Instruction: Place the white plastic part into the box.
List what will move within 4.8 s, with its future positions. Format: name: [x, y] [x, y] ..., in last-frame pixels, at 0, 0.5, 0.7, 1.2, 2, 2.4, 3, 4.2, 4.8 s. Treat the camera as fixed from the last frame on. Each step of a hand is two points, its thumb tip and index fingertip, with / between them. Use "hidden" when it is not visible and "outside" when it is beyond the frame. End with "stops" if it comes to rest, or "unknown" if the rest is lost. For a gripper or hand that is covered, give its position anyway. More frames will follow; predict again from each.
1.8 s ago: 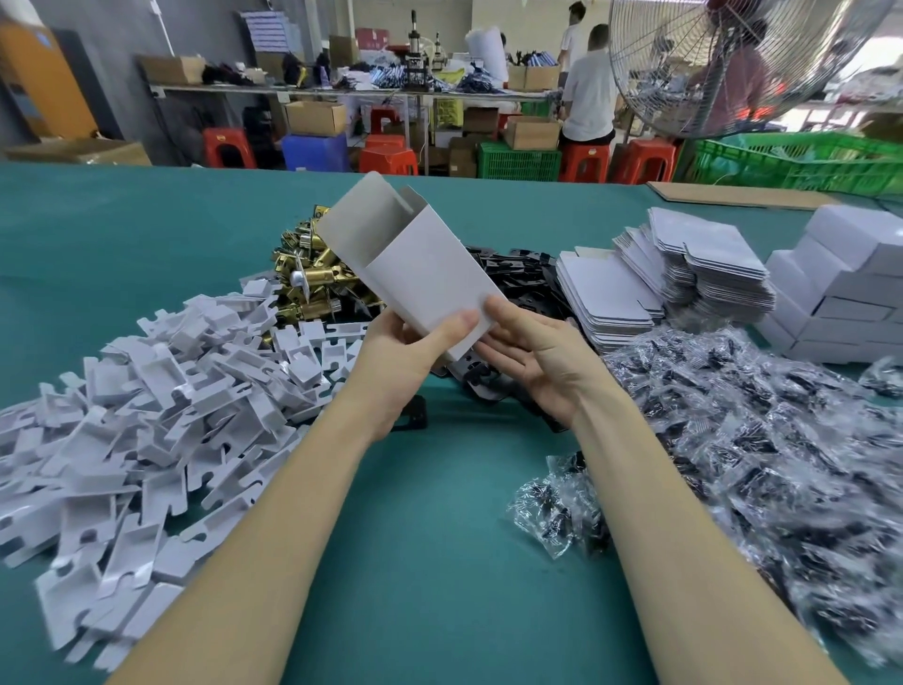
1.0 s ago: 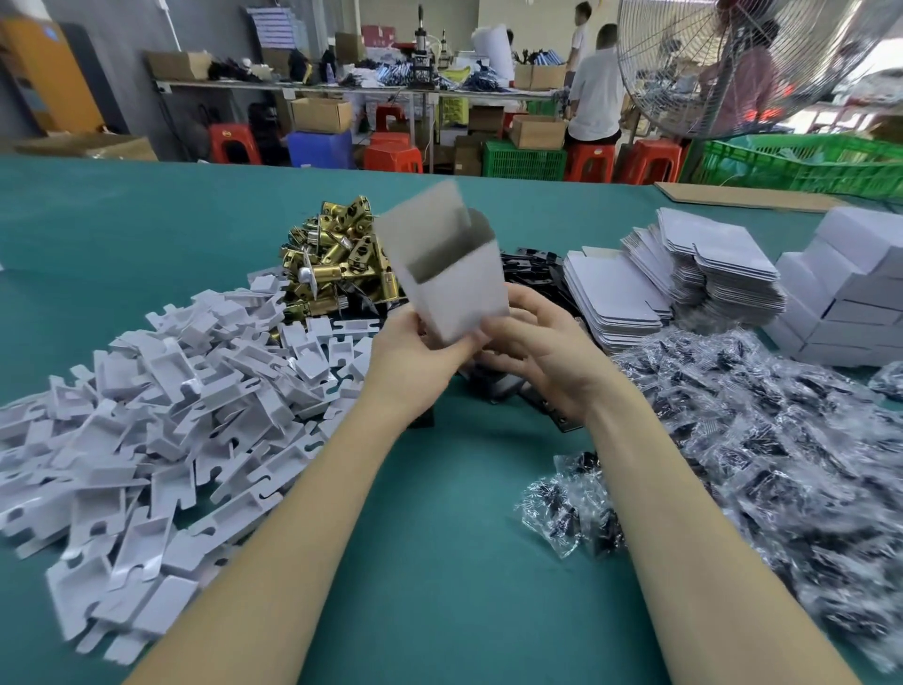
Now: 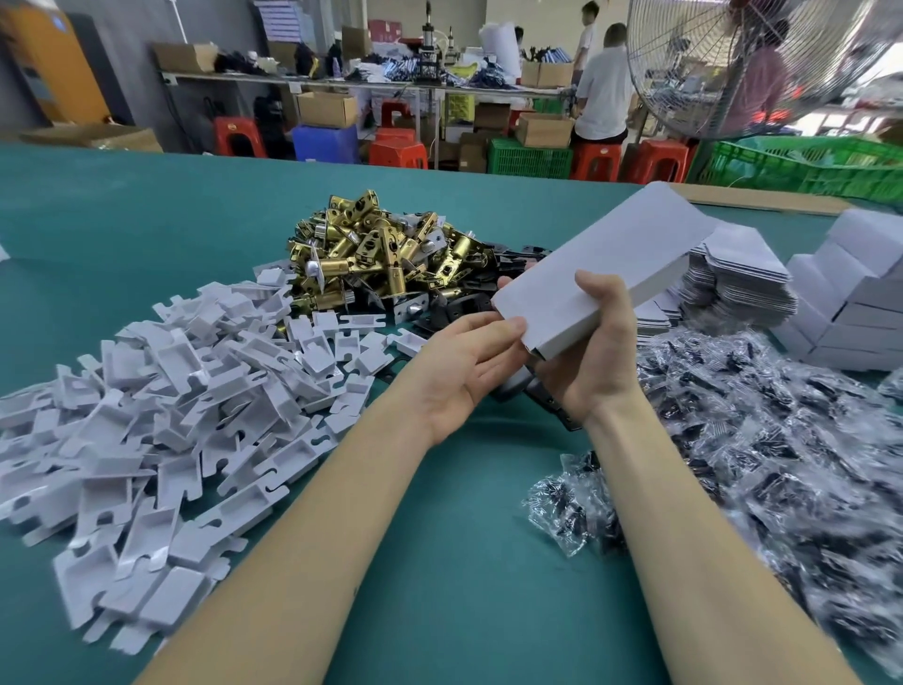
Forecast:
white cardboard box: [593, 280] [594, 281] [596, 276] [565, 286] [535, 289] [508, 281] [503, 301] [506, 372] [513, 371]
left hand: [524, 323]/[517, 313] [525, 324]/[520, 311] [521, 320]/[516, 309] [508, 334]/[525, 328] [500, 365]/[498, 357] [477, 356]/[485, 346] [483, 368]/[478, 338] [481, 406]/[472, 399] unknown
right hand: [574, 277]/[529, 273] [583, 270]/[531, 270] [577, 275]/[525, 269] [530, 302]/[525, 291] [497, 310]/[508, 308] [451, 320]/[502, 300] [483, 349]/[490, 322] [409, 238]/[402, 235] [363, 361]/[348, 340]

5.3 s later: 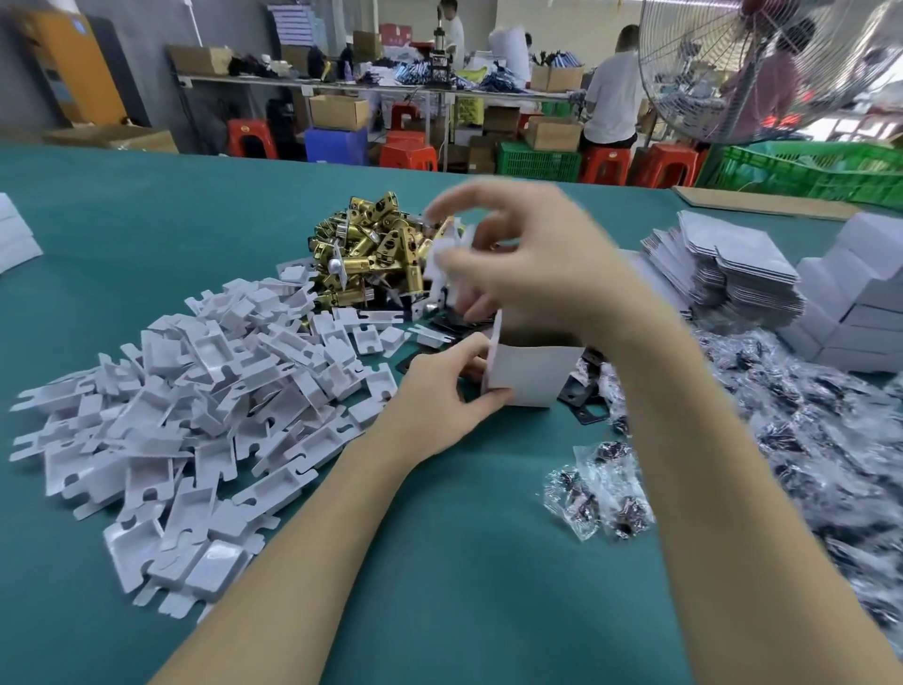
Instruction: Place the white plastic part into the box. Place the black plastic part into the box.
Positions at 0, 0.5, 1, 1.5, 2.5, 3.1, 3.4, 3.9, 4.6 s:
white cardboard box: [533, 364] [534, 371] [524, 355] [521, 361] [523, 351] [524, 349] [523, 347] [518, 340] [521, 351]
white plastic part: [447, 268] [566, 305] [525, 316] hidden hidden hidden hidden hidden hidden
black plastic plate: hidden hidden hidden hidden hidden [593, 281] [611, 246] [546, 272] [527, 304]
left hand: [510, 394]/[510, 351] [506, 397]/[517, 363] [505, 391]/[506, 350] [505, 391]/[507, 346] [506, 390]/[499, 343] [505, 389]/[496, 346] [505, 387]/[493, 351] [503, 383]/[490, 350] [504, 389]/[501, 345]
right hand: [441, 252]/[431, 224] [564, 282]/[573, 292] [527, 302]/[528, 298] [542, 314]/[500, 331] [588, 377]/[557, 375] [590, 288]/[604, 286] [592, 237]/[614, 222] [565, 288]/[547, 271] [560, 283]/[523, 297]

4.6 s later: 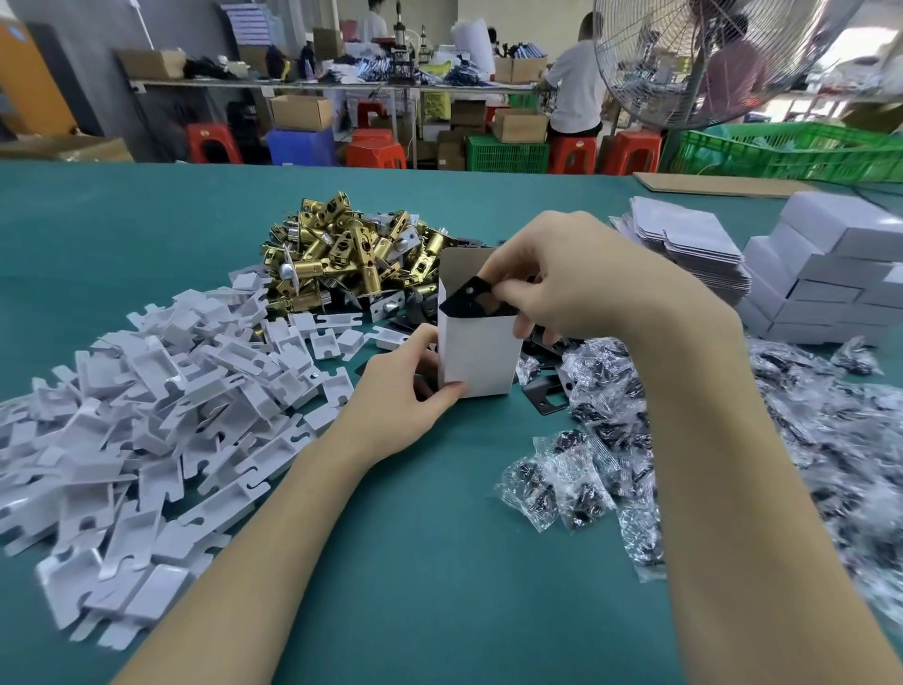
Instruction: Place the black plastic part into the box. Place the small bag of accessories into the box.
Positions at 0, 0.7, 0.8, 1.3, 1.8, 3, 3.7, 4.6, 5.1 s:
white cardboard box: [478, 346] [474, 329] [474, 328] [479, 334] [488, 337] [497, 301] [479, 306] [482, 309] [492, 319]
black plastic plate: [476, 299] [484, 268] [482, 266] hidden hidden hidden hidden hidden hidden
left hand: [464, 385]/[458, 341] [460, 371]/[446, 327] [460, 370]/[448, 326] [461, 374]/[452, 323] [465, 383]/[460, 327] [452, 326]/[474, 334] [446, 306]/[469, 317] [466, 331]/[451, 319] [477, 339]/[463, 327]
right hand: [506, 276]/[471, 293] [500, 245]/[469, 249] [500, 252]/[472, 252] [508, 271]/[469, 284] [529, 367]/[523, 341] [496, 336]/[480, 327] [494, 346]/[484, 330] [595, 362]/[580, 356] [612, 251]/[615, 254]

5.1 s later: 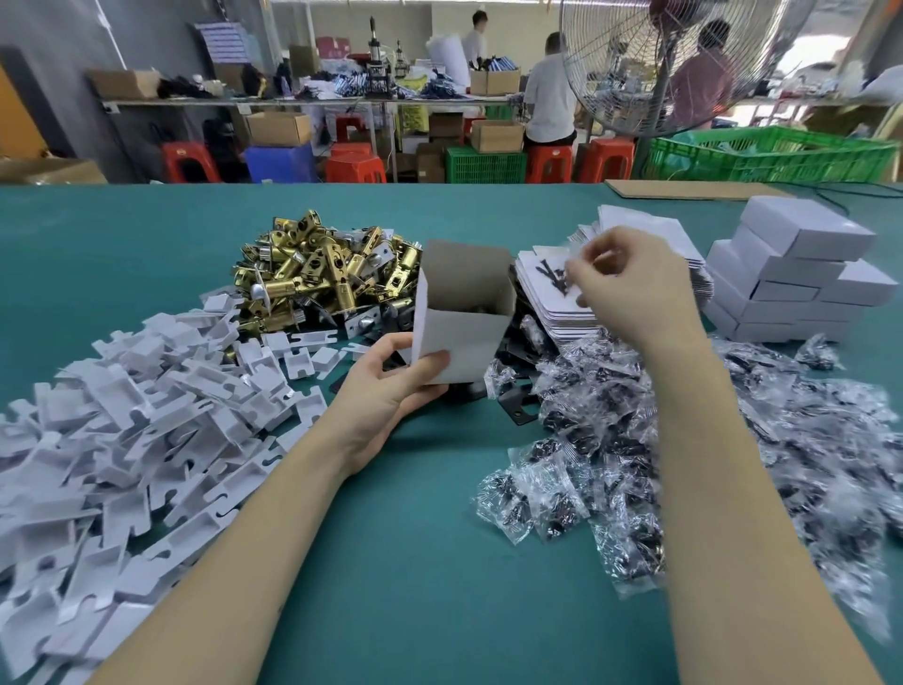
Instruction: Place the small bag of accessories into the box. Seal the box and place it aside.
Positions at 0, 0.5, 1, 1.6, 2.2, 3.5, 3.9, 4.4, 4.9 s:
white cardboard box: [461, 332] [463, 334] [461, 343] [448, 325] [444, 327] [432, 338] [428, 340] [426, 340] [435, 342]
small clear bag of screws: [557, 277] [472, 280] hidden hidden hidden hidden hidden hidden hidden
left hand: [446, 353]/[434, 341] [449, 347]/[442, 341] [452, 355]/[447, 348] [436, 339]/[437, 340] [431, 345]/[432, 341] [394, 269]/[445, 328] [400, 269]/[441, 330] [398, 264]/[439, 327] [444, 358]/[448, 346]
right hand: [574, 261]/[577, 264] [480, 263]/[475, 263] [473, 284]/[439, 288] [467, 251]/[449, 236] [467, 273]/[452, 285] [456, 229]/[422, 257] [422, 286]/[413, 254] [430, 288]/[418, 264] [437, 259]/[427, 265]

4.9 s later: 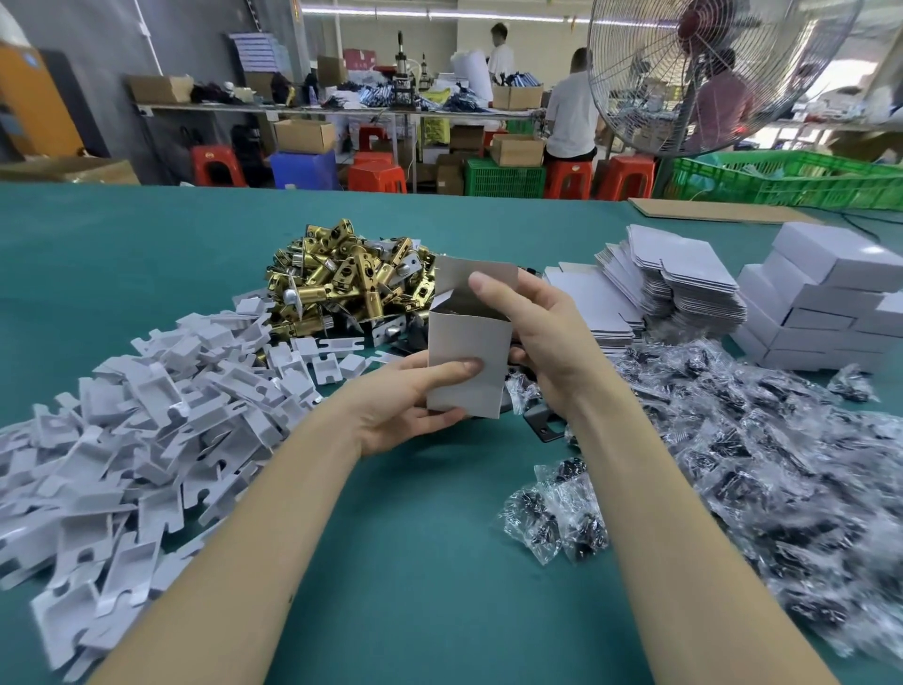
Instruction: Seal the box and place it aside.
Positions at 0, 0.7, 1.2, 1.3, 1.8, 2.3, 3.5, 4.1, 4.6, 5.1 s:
white cardboard box: [468, 356] [458, 368] [464, 366] [463, 367] [460, 367] [475, 374] [472, 326] [444, 319] [532, 303] [687, 250]
left hand: [477, 372]/[478, 360] [441, 326]/[470, 365] [448, 320]/[473, 360] [446, 320]/[473, 360] [443, 304]/[474, 366] [484, 361]/[484, 366] [450, 352]/[450, 353] [393, 313]/[396, 331] [467, 284]/[486, 281] [670, 320]/[662, 295]
right hand: [475, 275]/[464, 280] [473, 308]/[443, 290] [486, 324]/[461, 278] [491, 323]/[461, 281] [463, 291]/[454, 277] [485, 311]/[458, 291] [502, 284]/[491, 258] [475, 335]/[491, 247] [556, 328]/[570, 288] [706, 264]/[743, 259]

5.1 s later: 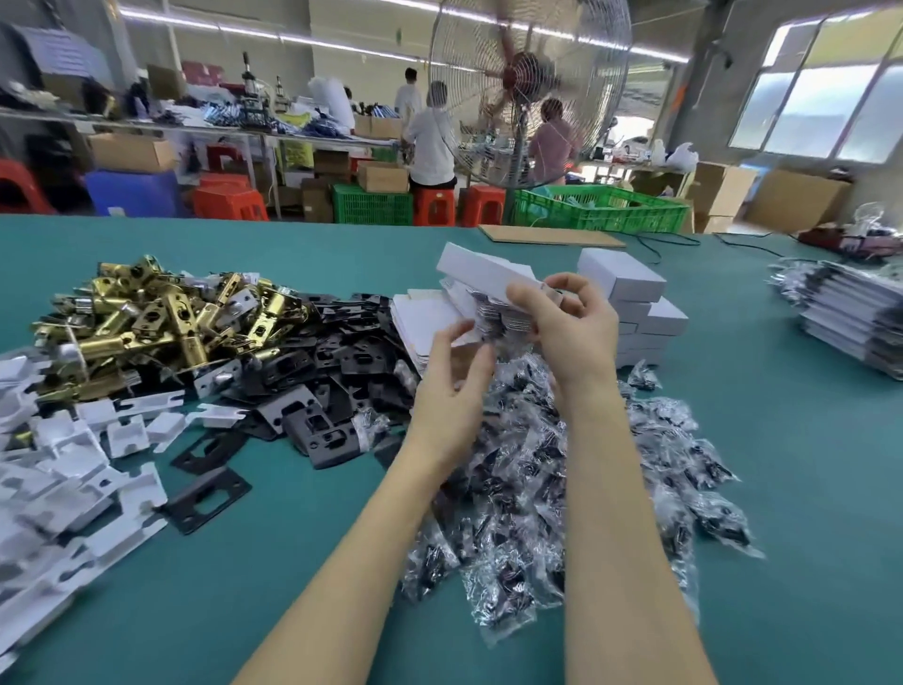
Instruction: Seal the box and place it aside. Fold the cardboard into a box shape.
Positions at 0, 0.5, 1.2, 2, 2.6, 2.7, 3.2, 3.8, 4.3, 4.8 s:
white cardboard box: [494, 277] [590, 269] [620, 262] stops
flat white cardboard box blank: [427, 319] [427, 319] [427, 319] [427, 319] [427, 319] [427, 319] [420, 319] [360, 295] [331, 357] [289, 375]
left hand: [488, 341]/[482, 318] [513, 397]/[523, 397] [513, 395]/[521, 397] [458, 349]/[464, 382] [373, 348]/[387, 373] [379, 350]/[391, 372] [401, 353]/[412, 351] [366, 327]/[378, 324] [310, 383]/[325, 357] [241, 305]/[314, 325]
right hand: [510, 288]/[539, 283] [586, 268]/[621, 280] [626, 259]/[659, 245] [491, 282]/[496, 274] [400, 365]/[399, 360] [402, 373]/[392, 372] [434, 346]/[421, 333] [448, 294]/[446, 267] [348, 341]/[342, 334] [302, 341]/[311, 367]

